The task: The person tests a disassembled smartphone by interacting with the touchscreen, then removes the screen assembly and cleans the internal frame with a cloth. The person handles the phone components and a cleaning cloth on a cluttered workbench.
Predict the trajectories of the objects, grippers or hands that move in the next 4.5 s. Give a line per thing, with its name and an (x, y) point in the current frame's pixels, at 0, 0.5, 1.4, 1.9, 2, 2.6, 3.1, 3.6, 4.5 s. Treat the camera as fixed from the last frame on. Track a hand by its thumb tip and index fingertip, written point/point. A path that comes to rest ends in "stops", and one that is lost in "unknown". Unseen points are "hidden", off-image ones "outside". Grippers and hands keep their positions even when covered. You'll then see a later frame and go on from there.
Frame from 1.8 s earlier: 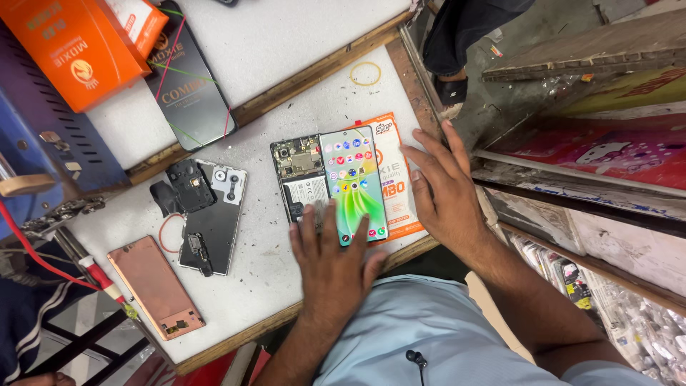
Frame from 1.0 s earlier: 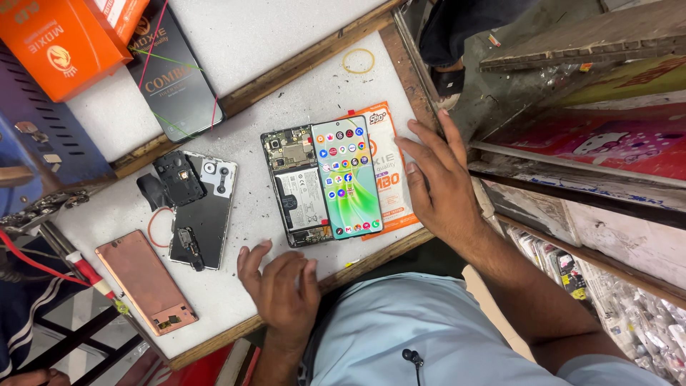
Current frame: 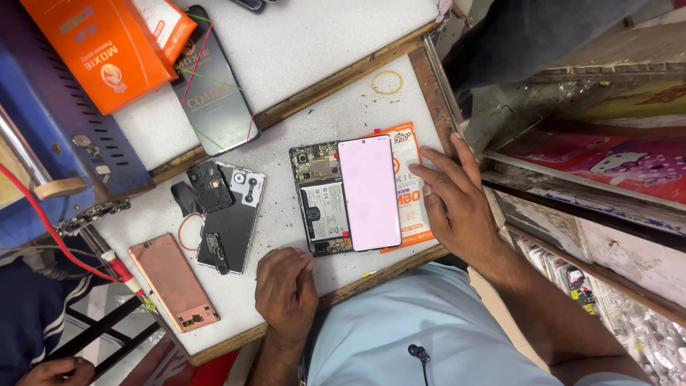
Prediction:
left hand: (310, 256)/(308, 257) (336, 249)/(330, 248) (373, 259)/(357, 222) (403, 251)/(385, 208) (407, 255)/(391, 214) (391, 267)/(372, 224) (387, 275)/(363, 229) (406, 268)/(385, 220) (386, 268)/(367, 229)
right hand: (430, 187)/(413, 170) (433, 190)/(415, 170) (432, 192)/(415, 172) (432, 192)/(414, 171) (432, 192)/(414, 170) (430, 190)/(413, 170) (431, 191)/(414, 172) (428, 193)/(414, 173) (390, 250)/(373, 220)

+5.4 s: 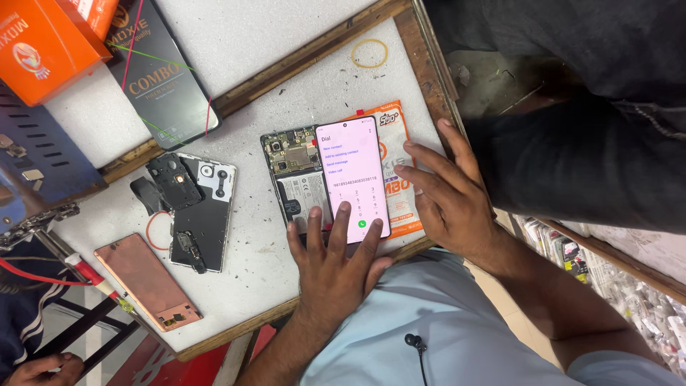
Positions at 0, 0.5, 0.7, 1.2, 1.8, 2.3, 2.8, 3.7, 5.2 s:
right hand: (423, 184)/(400, 168) (424, 182)/(402, 165) (424, 182)/(401, 166) (424, 183)/(398, 168) (425, 184)/(399, 168) (428, 185)/(401, 167) (428, 185)/(402, 167) (427, 183)/(401, 165) (391, 249)/(379, 222)

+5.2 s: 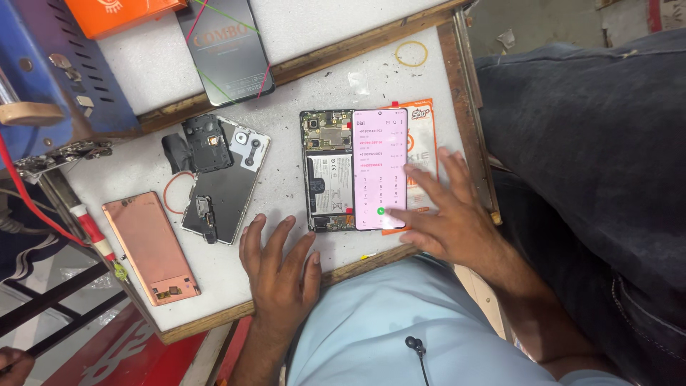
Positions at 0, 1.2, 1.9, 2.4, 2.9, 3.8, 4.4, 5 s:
left hand: (313, 253)/(308, 235) (308, 253)/(309, 236) (303, 251)/(303, 235) (307, 246)/(306, 231) (346, 252)/(345, 228) (371, 196)/(365, 160) (320, 230)/(318, 211) (317, 235)/(314, 217)
right hand: (402, 243)/(393, 217) (438, 186)/(434, 160) (416, 180)/(426, 139) (409, 183)/(428, 135) (441, 186)/(434, 159) (444, 185)/(429, 159) (409, 168)/(407, 133) (402, 189)/(398, 150)

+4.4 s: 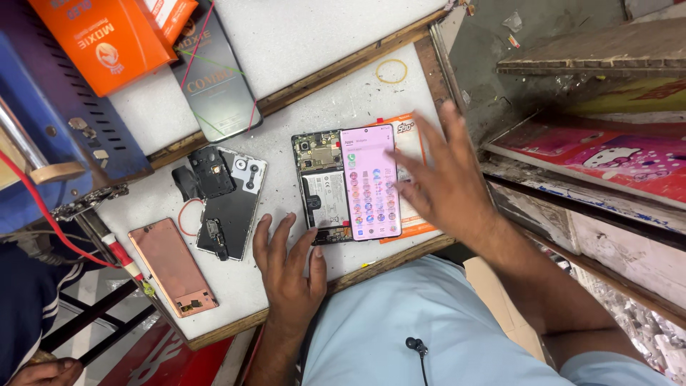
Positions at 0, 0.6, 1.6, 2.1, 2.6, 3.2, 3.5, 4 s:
left hand: (316, 248)/(312, 230) (315, 252)/(311, 235) (316, 252)/(314, 238) (338, 250)/(340, 232) (344, 251)/(346, 232) (341, 253)/(331, 261) (338, 247)/(333, 246) (334, 228)/(333, 213)
right hand: (395, 185)/(391, 152) (391, 204)/(384, 168) (411, 187)/(410, 148) (408, 193)/(406, 156) (402, 205)/(399, 172) (401, 230)/(396, 208) (393, 235)/(396, 222) (389, 227)/(386, 195)

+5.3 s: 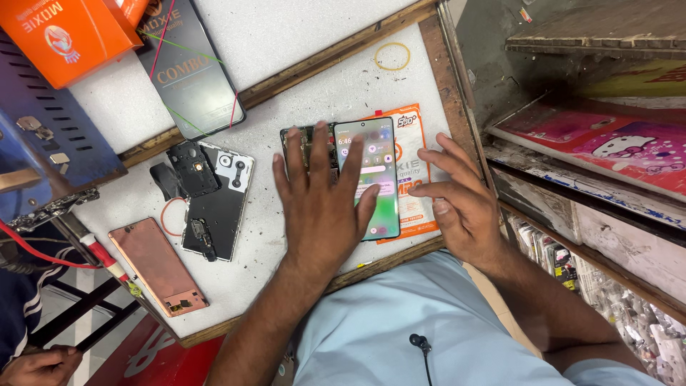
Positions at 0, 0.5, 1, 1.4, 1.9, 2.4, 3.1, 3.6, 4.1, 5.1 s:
left hand: (376, 189)/(359, 140) (377, 233)/(364, 196) (387, 244)/(377, 211) (384, 219)/(371, 182) (384, 232)/(370, 190) (389, 235)/(376, 198) (393, 205)/(382, 167) (388, 242)/(370, 207) (372, 204)/(365, 162) (268, 196)/(268, 155)
right hand: (436, 199)/(417, 191) (440, 195)/(420, 184) (442, 192)/(421, 180) (438, 191)/(419, 181) (430, 191)/(418, 179) (428, 194)/(403, 173) (432, 190)/(406, 171) (429, 191)/(406, 170) (434, 191)/(415, 161) (305, 279)/(298, 233)

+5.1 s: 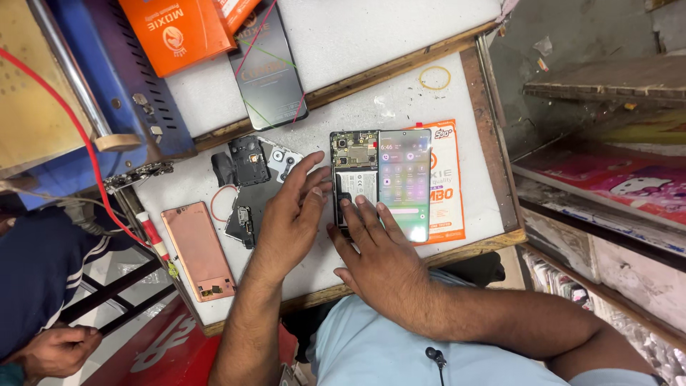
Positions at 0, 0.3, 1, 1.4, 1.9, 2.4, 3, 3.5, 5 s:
left hand: (316, 191)/(320, 154) (318, 186)/(325, 154) (321, 179)/(326, 154) (321, 179)/(321, 153) (394, 231)/(386, 195) (436, 221)/(426, 182) (324, 221)/(319, 211) (327, 214)/(323, 211) (308, 197)/(306, 170)
right hand: (338, 274)/(336, 230) (345, 275)/(337, 228) (346, 281)/(340, 232) (346, 277)/(340, 230) (466, 208)/(462, 185) (468, 203)/(460, 181) (462, 202)/(455, 182) stops

